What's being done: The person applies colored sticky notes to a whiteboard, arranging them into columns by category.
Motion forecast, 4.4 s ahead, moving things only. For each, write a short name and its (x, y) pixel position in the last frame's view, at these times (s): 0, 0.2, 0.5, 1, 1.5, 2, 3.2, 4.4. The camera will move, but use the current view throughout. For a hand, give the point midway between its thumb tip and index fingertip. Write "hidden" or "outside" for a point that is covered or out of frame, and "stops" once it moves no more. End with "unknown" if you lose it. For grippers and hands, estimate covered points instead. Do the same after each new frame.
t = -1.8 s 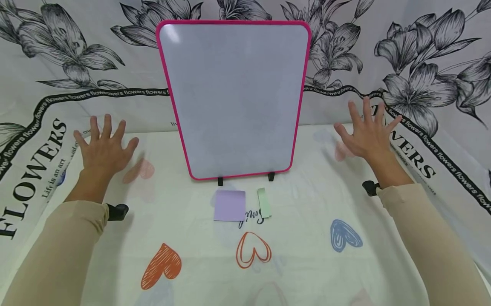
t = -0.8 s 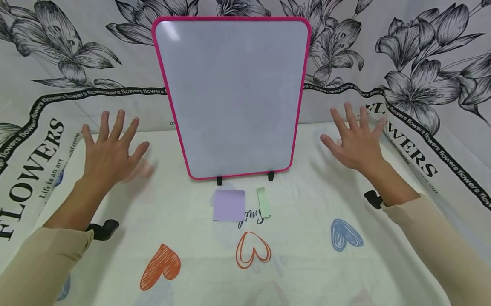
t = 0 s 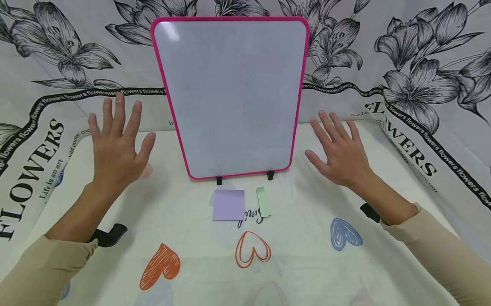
left hand: (137, 118) (157, 127) (185, 142) (219, 176) (238, 202) (244, 210) (249, 209) (253, 223)
right hand: (305, 137) (296, 146) (286, 161) (273, 189) (264, 204) (262, 213) (260, 209) (262, 205)

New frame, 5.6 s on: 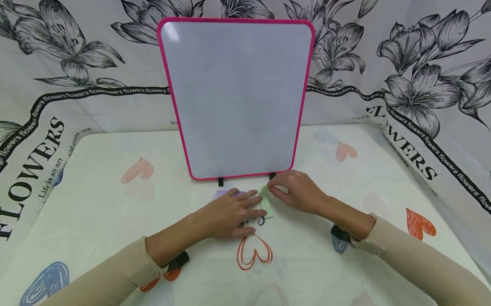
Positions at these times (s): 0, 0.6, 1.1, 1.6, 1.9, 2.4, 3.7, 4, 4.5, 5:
narrow light green sticky note: (265, 192) (263, 179) (264, 152) (264, 122) (272, 107) (276, 94) (276, 89) (275, 90) stops
left hand: (255, 224) (255, 224) (256, 224) (257, 224) (258, 219) (260, 166) (262, 98) stops
right hand: (264, 191) (263, 176) (266, 154) (266, 126) (273, 110) (278, 94) (275, 90) (276, 92) (271, 94) (268, 92)

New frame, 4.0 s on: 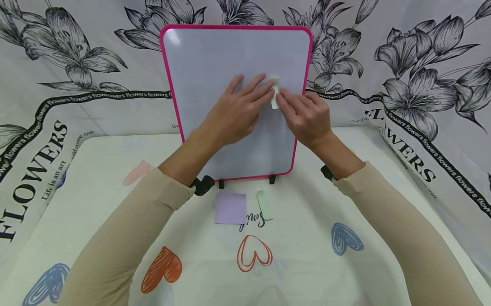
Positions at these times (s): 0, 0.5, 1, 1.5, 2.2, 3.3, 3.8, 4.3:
right hand: (276, 95) (271, 97) (268, 96) (268, 101) (270, 149) (262, 212) stops

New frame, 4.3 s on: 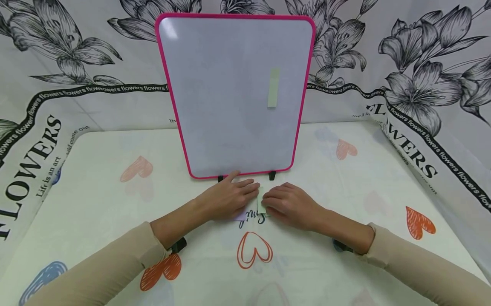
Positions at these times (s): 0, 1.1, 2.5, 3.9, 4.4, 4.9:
narrow light green sticky note: (262, 202) (261, 200) (272, 167) (272, 130) (272, 128) (272, 126)
left hand: (247, 199) (250, 199) (251, 188) (256, 132) stops
right hand: (261, 208) (258, 210) (270, 172) (270, 140) (269, 137) (270, 135)

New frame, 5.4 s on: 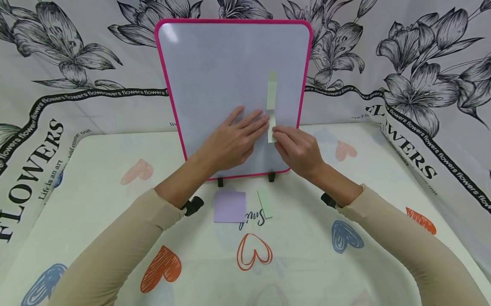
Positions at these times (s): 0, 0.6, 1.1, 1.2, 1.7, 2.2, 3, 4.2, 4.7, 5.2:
left hand: (256, 133) (256, 132) (255, 132) (255, 133) (256, 136) (255, 140) (236, 170) (215, 206) stops
right hand: (268, 137) (271, 136) (269, 132) (269, 132) (269, 135) (268, 142) (251, 170) (236, 217) stops

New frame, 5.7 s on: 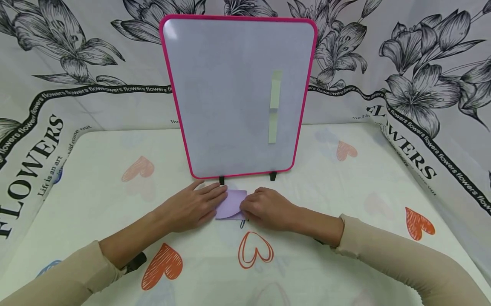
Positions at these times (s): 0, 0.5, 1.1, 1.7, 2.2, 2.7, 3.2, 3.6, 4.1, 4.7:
square purple sticky note: (232, 203) (231, 199) (233, 197) (232, 195) (231, 194) (232, 191) (234, 184) (236, 180) (238, 175) (236, 139)
left hand: (215, 205) (209, 206) (206, 211) (208, 218) (212, 220) (213, 220) (213, 221) (213, 221) (213, 219) (211, 173)
right hand: (240, 214) (239, 204) (240, 196) (240, 194) (238, 196) (240, 191) (243, 182) (245, 178) (247, 171) (249, 139)

